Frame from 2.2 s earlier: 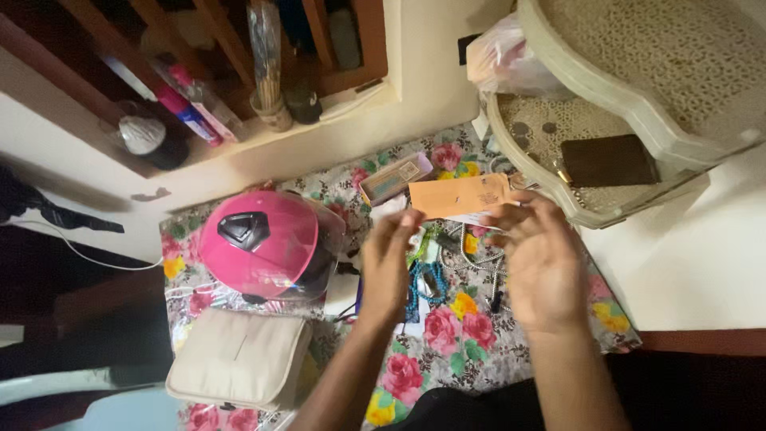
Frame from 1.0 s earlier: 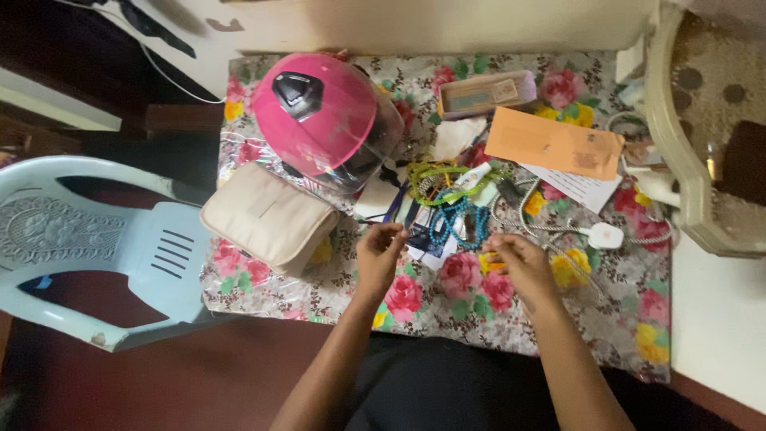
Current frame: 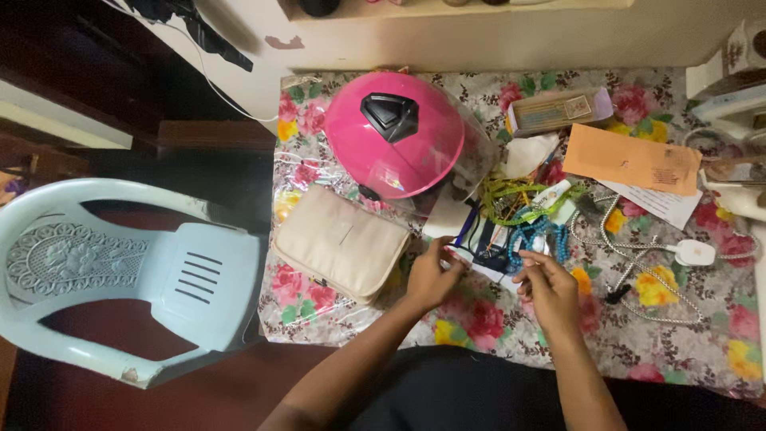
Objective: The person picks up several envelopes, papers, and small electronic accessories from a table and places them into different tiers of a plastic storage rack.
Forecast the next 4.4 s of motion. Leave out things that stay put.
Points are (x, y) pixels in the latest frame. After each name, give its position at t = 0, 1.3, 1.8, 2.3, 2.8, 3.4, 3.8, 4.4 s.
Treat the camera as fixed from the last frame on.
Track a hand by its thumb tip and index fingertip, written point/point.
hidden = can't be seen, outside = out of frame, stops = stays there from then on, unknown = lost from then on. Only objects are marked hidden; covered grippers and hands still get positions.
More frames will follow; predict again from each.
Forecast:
pinkish white plastic bag: outside outside outside outside (731, 139) (639, 184) (553, 172) (509, 122)
left hand: (463, 264)/(450, 237) (616, 269)/(606, 268) (594, 272)/(589, 272) (623, 253)/(613, 256) (603, 181)/(603, 172) (588, 205)/(590, 177) (541, 172)/(561, 181) (529, 192)/(535, 198)
right hand: (526, 266)/(520, 256) outside outside outside (715, 174)/(720, 149) (642, 212)/(656, 192) (583, 184)/(591, 150) (599, 94)/(635, 64)

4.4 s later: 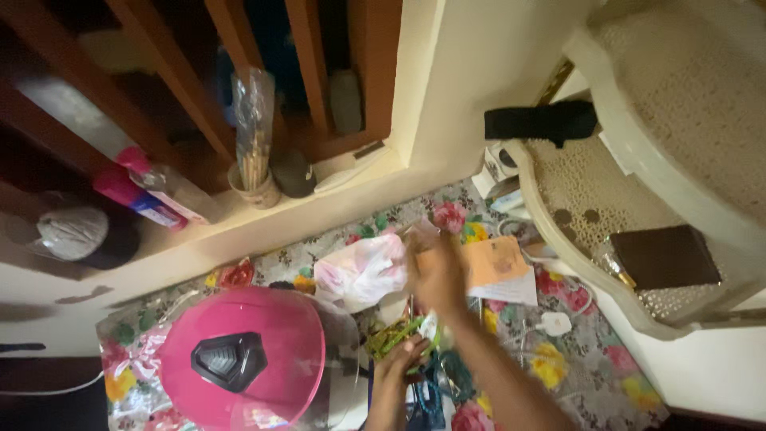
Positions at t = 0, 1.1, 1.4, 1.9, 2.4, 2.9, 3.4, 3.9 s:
small white packet: (618, 152) (618, 152) (605, 158) (588, 167) (471, 380) (477, 410) (475, 429) outside
left hand: (408, 347)/(417, 341) (402, 361)/(402, 357) (407, 385)/(416, 394) (415, 367)/(424, 371) (423, 373)/(423, 395) outside/(469, 421) outside/(469, 413) outside/(437, 409)
right hand: (410, 252)/(420, 223) (507, 286)/(504, 274) (577, 160)/(586, 141) (594, 171)/(597, 162) (476, 386)/(476, 368) (531, 406)/(531, 393) (506, 392)/(500, 374) (467, 357)/(467, 347)

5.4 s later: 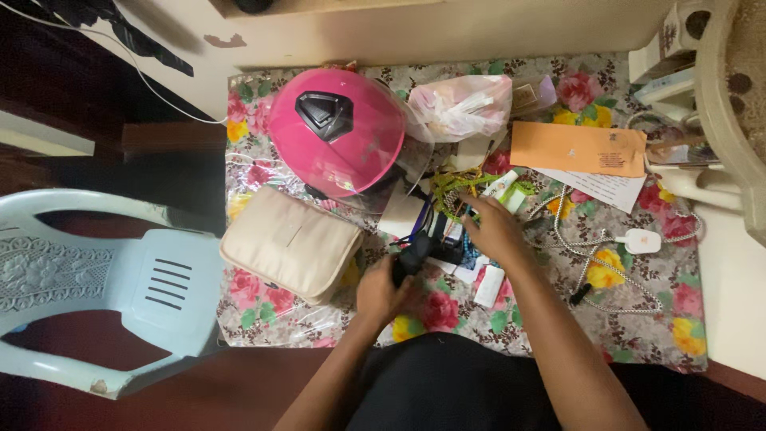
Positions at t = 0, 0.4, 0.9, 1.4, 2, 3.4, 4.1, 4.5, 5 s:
black fabric strip: (413, 255) (408, 258) (376, 277) stops
small green gadget: hidden hidden (488, 234) (492, 203) (607, 186) (472, 261) (462, 270) hidden hidden
orange envelope: (577, 150) (577, 150) (577, 150) (577, 150) (577, 150) (577, 150) (571, 159) (574, 178) (596, 192)
white folded letter: (602, 188) (602, 188) (602, 188) (602, 188) (602, 188) (602, 188) (568, 134) (571, 158) (532, 247)
left hand: (410, 279)/(394, 255) (405, 275)/(398, 262) (466, 249)/(458, 228) (516, 211)/(517, 203) (629, 192)/(625, 149) (478, 274)/(481, 253) (472, 277)/(468, 254) (553, 218)/(541, 194) (509, 236)/(514, 230)
right hand: (463, 220)/(462, 198) (457, 209)/(461, 188) (496, 230)/(496, 223) (545, 229)/(534, 215) (600, 221)/(590, 210) (517, 286)/(513, 271) (590, 194)/(591, 171) (612, 217)/(612, 208) (582, 273)/(604, 246)

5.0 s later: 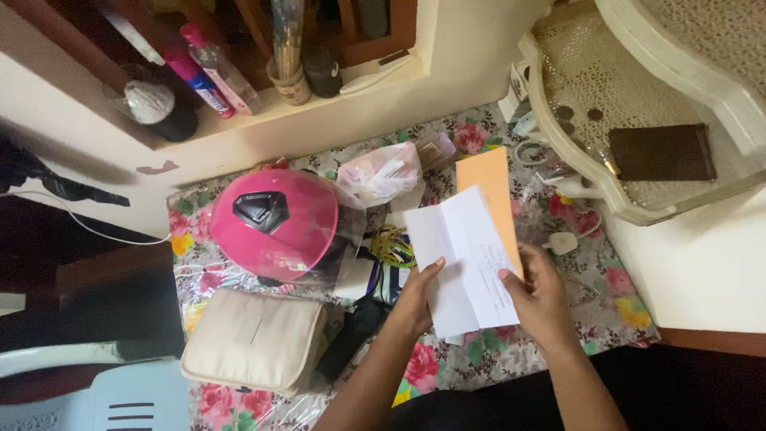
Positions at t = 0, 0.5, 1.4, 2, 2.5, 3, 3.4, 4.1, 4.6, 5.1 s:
orange envelope: (492, 204) (493, 242) (381, 291) (538, 161) (687, 7) outside outside outside outside outside
white folded letter: (463, 263) (437, 269) (454, 315) (451, 101) (529, 75) (606, 50) (667, 29) hidden hidden hidden
left hand: (440, 260)/(446, 253) (397, 272)/(407, 272) (346, 290)/(385, 277) (508, 134)/(504, 113) (623, 27)/outside (625, 3)/outside outside outside outside outside
right hand: (501, 272)/(510, 245) (500, 285)/(503, 272) (378, 350)/(384, 314) (601, 209)/(614, 177) (762, 29)/(753, 6) (676, 51)/(700, 11) (695, 41)/outside (711, 30)/(751, 2) (712, 37)/(746, 3) (721, 35)/outside

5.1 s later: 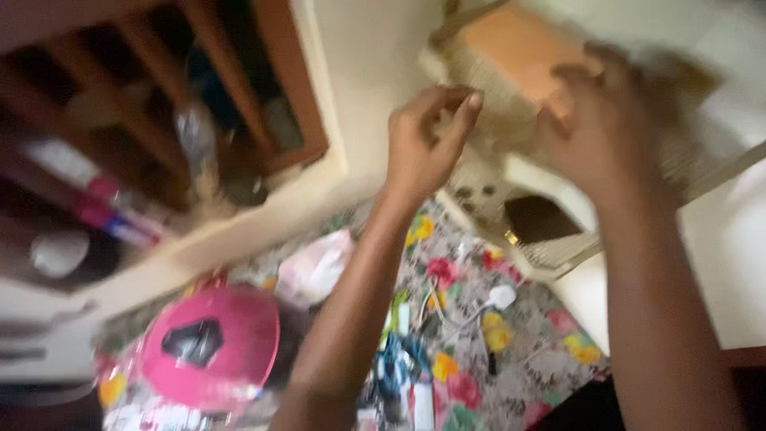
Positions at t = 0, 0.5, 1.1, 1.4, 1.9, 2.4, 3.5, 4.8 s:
pale green paper: hidden (396, 331) (396, 331) (404, 318) (394, 327) (401, 330) (418, 379) (513, 114)
blue bead necklace: (401, 362) (401, 362) (394, 364) (384, 375) (384, 375) (384, 375) (384, 375) hidden
dark booklet with white papers: hidden (379, 414) (382, 398) (383, 391) (385, 382) (384, 386) hidden (399, 334)
left hand: (467, 117)/(467, 115) (351, 384)/(358, 382) (361, 413)/(355, 383) (404, 398)/(394, 353) (377, 414)/(368, 375) (372, 427)/(363, 381) (394, 356)/(394, 329) (451, 81)/(461, 75)
right hand: (537, 128)/(549, 91) (400, 371)/(398, 355) (382, 392)/(381, 367) (411, 321)/(416, 306) (399, 337)/(410, 324) (412, 323)/(415, 308) (455, 325)/(455, 297) (499, 223)/(491, 155)

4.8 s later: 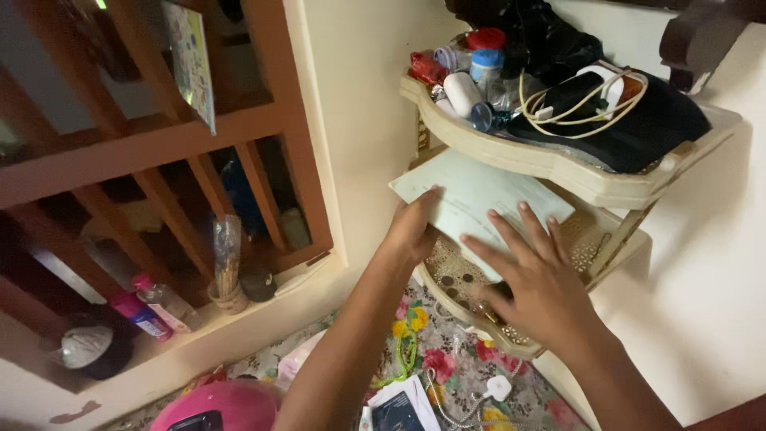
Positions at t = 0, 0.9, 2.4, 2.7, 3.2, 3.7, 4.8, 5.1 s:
pale green paper: (481, 206) (491, 189) (483, 195) (479, 192) (481, 205) (474, 173) (481, 184) (480, 188)
left hand: (437, 185)/(444, 181) (441, 201)/(431, 179) (443, 197)/(425, 182) (434, 200)/(423, 179) (458, 193)/(458, 174) (523, 226)/(509, 193) (445, 213)/(458, 203) (448, 190)/(442, 171)
right hand: (480, 281)/(469, 232) (475, 223)/(481, 212) (495, 228)/(498, 205) (477, 223)/(481, 216) (497, 189)/(503, 170) (532, 173)/(538, 153) (476, 217)/(483, 206) (475, 231)/(486, 202)

